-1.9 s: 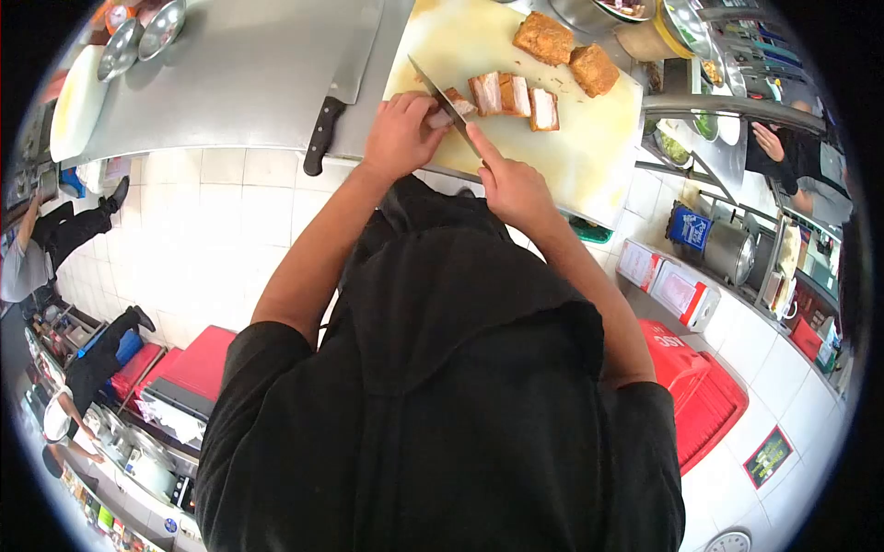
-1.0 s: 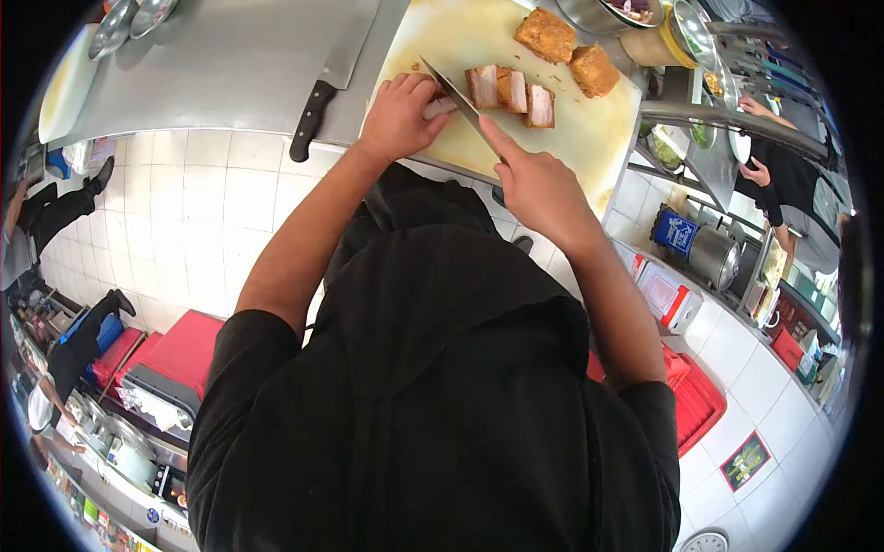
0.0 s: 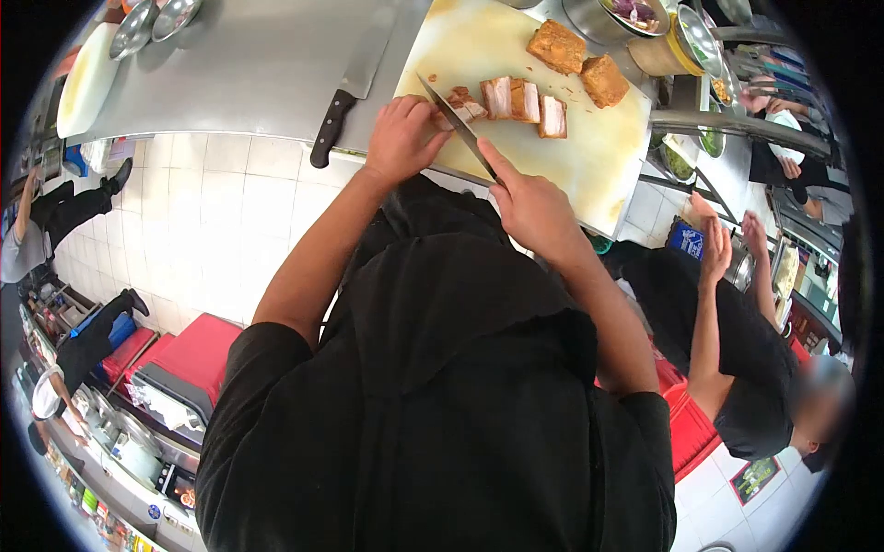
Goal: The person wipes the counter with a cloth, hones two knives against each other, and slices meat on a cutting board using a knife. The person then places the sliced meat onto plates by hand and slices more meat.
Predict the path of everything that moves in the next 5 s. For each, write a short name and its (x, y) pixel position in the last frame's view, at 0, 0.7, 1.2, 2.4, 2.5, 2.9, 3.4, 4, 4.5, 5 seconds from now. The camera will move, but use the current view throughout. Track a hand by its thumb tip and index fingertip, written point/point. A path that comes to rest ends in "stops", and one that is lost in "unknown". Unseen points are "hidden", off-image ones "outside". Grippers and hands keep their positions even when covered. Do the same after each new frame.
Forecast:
chef's knife with brown handle: (460, 127) (453, 115) (531, 175) (578, 202) (593, 201) (593, 201) (544, 166) (542, 162) (542, 165) (530, 163)
strip of roast pork belly: (497, 97) (497, 97) (497, 97) (525, 126) (529, 140) (528, 151) (526, 148) stops
left hand: (444, 134)/(437, 111) (445, 133)/(438, 110) (480, 125)/(489, 88) (521, 145)/(552, 110) (523, 161)/(556, 126) (518, 174)/(536, 130) (514, 169)/(521, 132) (515, 163)/(516, 131) (510, 168)/(510, 136) (508, 164)/(507, 137)
right hand: (493, 190)/(486, 140) (483, 170)/(479, 121) (540, 237)/(553, 190) (584, 250)/(593, 210) (594, 248)/(607, 211) (594, 247)/(605, 212) (565, 233)/(567, 189) (562, 222)/(558, 177) (562, 230)/(564, 183) (554, 228)/(551, 180)

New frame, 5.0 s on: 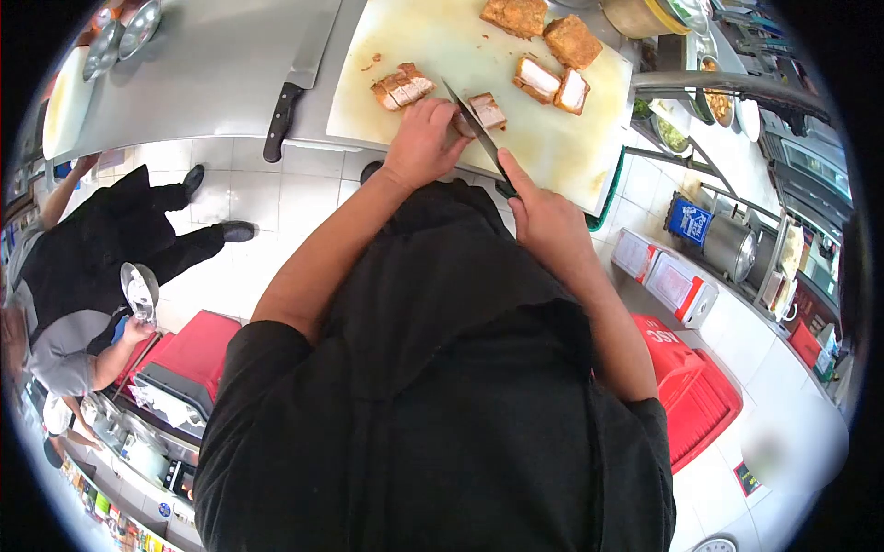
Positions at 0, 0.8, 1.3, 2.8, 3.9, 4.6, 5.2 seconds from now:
chef's knife with brown handle: (481, 134) (508, 122) (509, 123) (489, 108) (615, 202) (580, 178) (536, 140)
strip of roast pork belly: (478, 116) (480, 116) (481, 117) (427, 86) (403, 84) stops
strip of roast pork belly: (537, 77) (537, 77) (537, 77) (537, 77) (542, 87) (519, 111) (508, 114)
left hand: (465, 139)/(459, 110) (472, 136)/(478, 98) (477, 135)/(482, 99) (425, 114)/(416, 69) (535, 106)/(547, 82) (505, 144)/(525, 130) (497, 137)/(497, 108)
right hand: (513, 203)/(506, 151) (535, 187)/(530, 134) (538, 185)/(530, 134) (532, 167)/(511, 110) (611, 262)/(630, 217) (588, 219)/(597, 185) (571, 205)/(553, 142)

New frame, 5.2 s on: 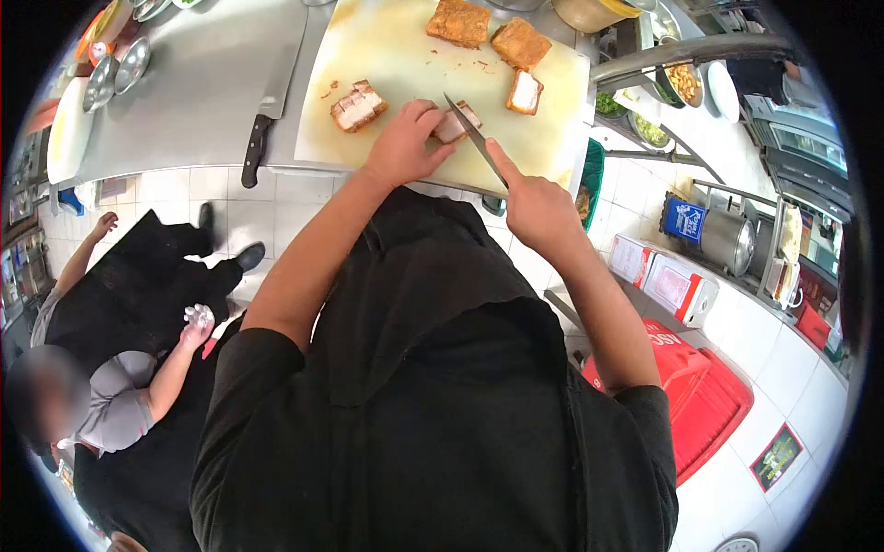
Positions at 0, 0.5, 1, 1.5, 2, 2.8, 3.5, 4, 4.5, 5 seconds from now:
chef's knife with brown handle: (479, 142) (469, 133) (459, 120) (451, 131) (439, 116) (479, 122) (469, 112) (494, 135) (419, 105) (539, 126)
strip of roast pork belly: (456, 123) (457, 122) (450, 123) (454, 118) (454, 118) (455, 123) (456, 120) (453, 120) (370, 99) (355, 104)
left hand: (448, 146)/(444, 118) (451, 142)/(445, 119) (451, 144)/(444, 114) (446, 145)/(434, 121) (443, 140)/(434, 117) (460, 135)/(457, 106) (461, 133)/(457, 99) (449, 144)/(443, 104) (368, 122)/(353, 82) (346, 121)/(325, 82)
right hand: (522, 201)/(496, 142) (519, 187)/(486, 133) (495, 168)/(472, 112) (497, 187)/(469, 129) (474, 168)/(449, 114) (517, 176)/(490, 117) (501, 158)/(477, 104) (520, 169)/(507, 119) (467, 144)/(432, 87) (553, 164)/(556, 107)

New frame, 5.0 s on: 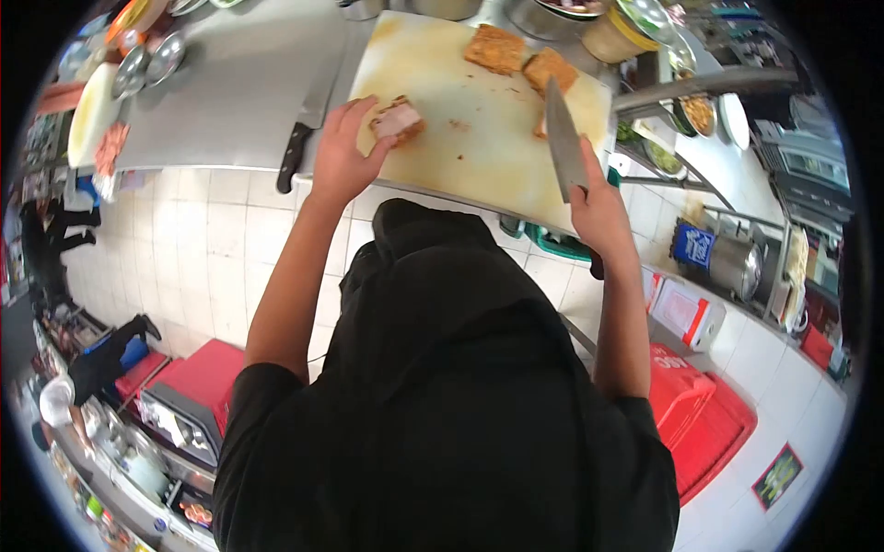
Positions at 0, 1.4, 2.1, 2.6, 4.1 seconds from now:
chef's knife with brown handle: (568, 155) (572, 191) (548, 174) (535, 153) (557, 175)
strip of roast pork belly: (543, 127) (542, 168) (535, 164) (528, 169) (538, 168)
left hand: (391, 138)/(374, 97) (523, 188)/(534, 158) (525, 181)/(528, 164) (522, 184)/(527, 158) (530, 180)/(539, 158)
right hand: (580, 191)/(584, 138) (578, 233)/(586, 185) (569, 225)/(559, 168) (548, 195)/(550, 144) (576, 226)/(570, 165)

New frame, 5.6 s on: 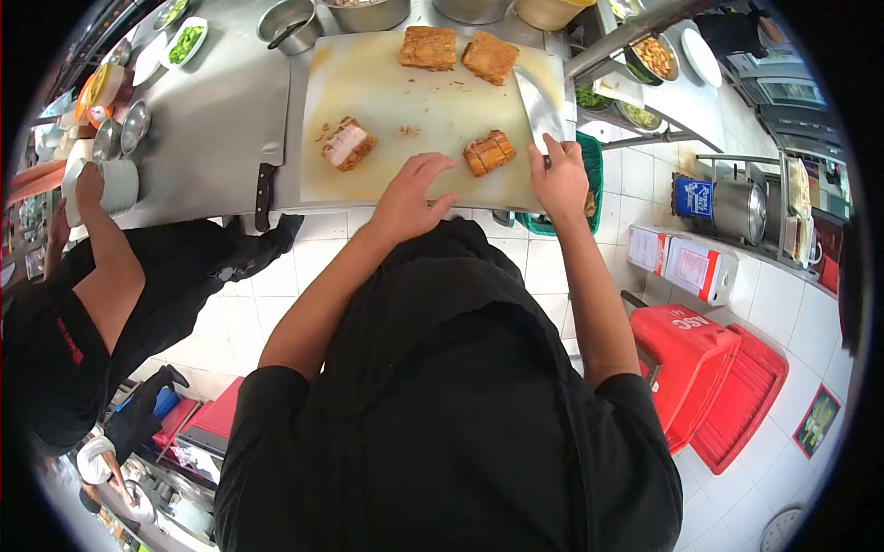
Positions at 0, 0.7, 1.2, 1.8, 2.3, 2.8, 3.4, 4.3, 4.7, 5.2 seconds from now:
chef's knife with brown handle: (544, 121) (502, 130) (502, 130) (502, 130) (502, 130) (502, 130) (518, 126) (536, 121) (547, 130) (303, 157)
strip of roast pork belly: (488, 152) (345, 139) (319, 144) (338, 141) (315, 136) (218, 100) (229, 104) stops
left hand: (450, 197)/(451, 163) (314, 192)/(299, 156) (303, 163)/(314, 125) (313, 156)/(338, 122) (296, 153)/(306, 110) (219, 122)/(199, 98) (227, 123)/(212, 105) (227, 121)/(210, 105) (225, 122)/(208, 101) (233, 142)/(215, 120)
right hand: (524, 152)/(543, 134) (340, 154)/(359, 112) (332, 174)/(367, 108) (327, 161)/(370, 114) (328, 157)/(330, 107) (245, 97)/(218, 83) (242, 102)/(230, 93) (527, 141)/(548, 115) (545, 177)/(557, 153) (328, 194)/(328, 175)

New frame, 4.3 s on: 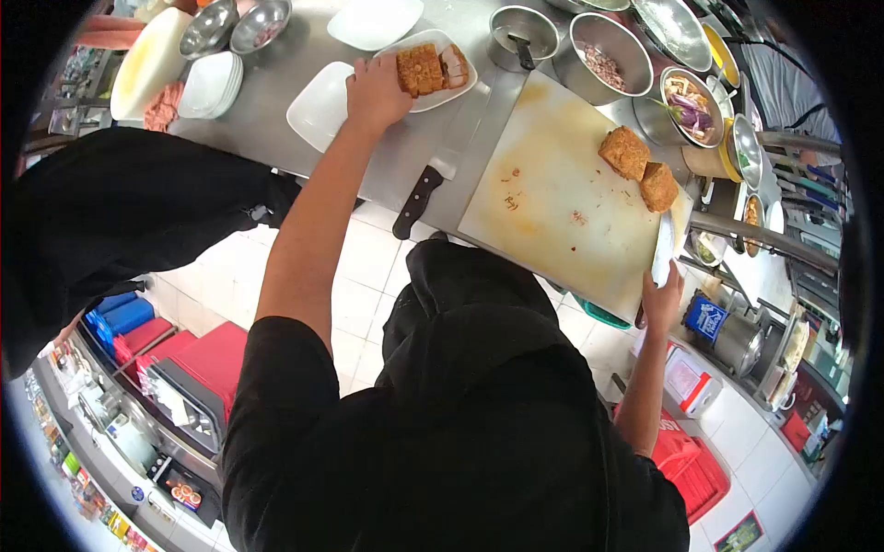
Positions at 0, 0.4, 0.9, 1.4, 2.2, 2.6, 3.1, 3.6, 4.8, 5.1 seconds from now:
chef's knife with brown handle: (662, 258) (661, 264) (519, 217) (546, 238) (669, 312) (674, 329) (566, 260) (674, 330) (667, 313) (677, 327)
large knife with black handle: (443, 156) (443, 156) (443, 156) (443, 156) (444, 155) (435, 159) (429, 190) (461, 219) (458, 223) (467, 223)
left hand: (403, 94)/(389, 62) (403, 95)/(390, 57) (431, 139)/(427, 101) (402, 190)/(399, 162) (432, 203)/(424, 163) (428, 203)/(420, 171) (415, 238)/(412, 218) (435, 271)/(436, 244) (443, 266)/(440, 239) (448, 268)/(447, 240)
right hand: (650, 272)/(673, 259) (644, 300)/(659, 285) (519, 262)/(515, 236) (532, 303)/(544, 274) (651, 328)/(655, 322) (660, 324)/(661, 322) (547, 296)/(550, 273) (660, 336)/(663, 332) (647, 324)/(657, 317) (663, 334)/(668, 331)

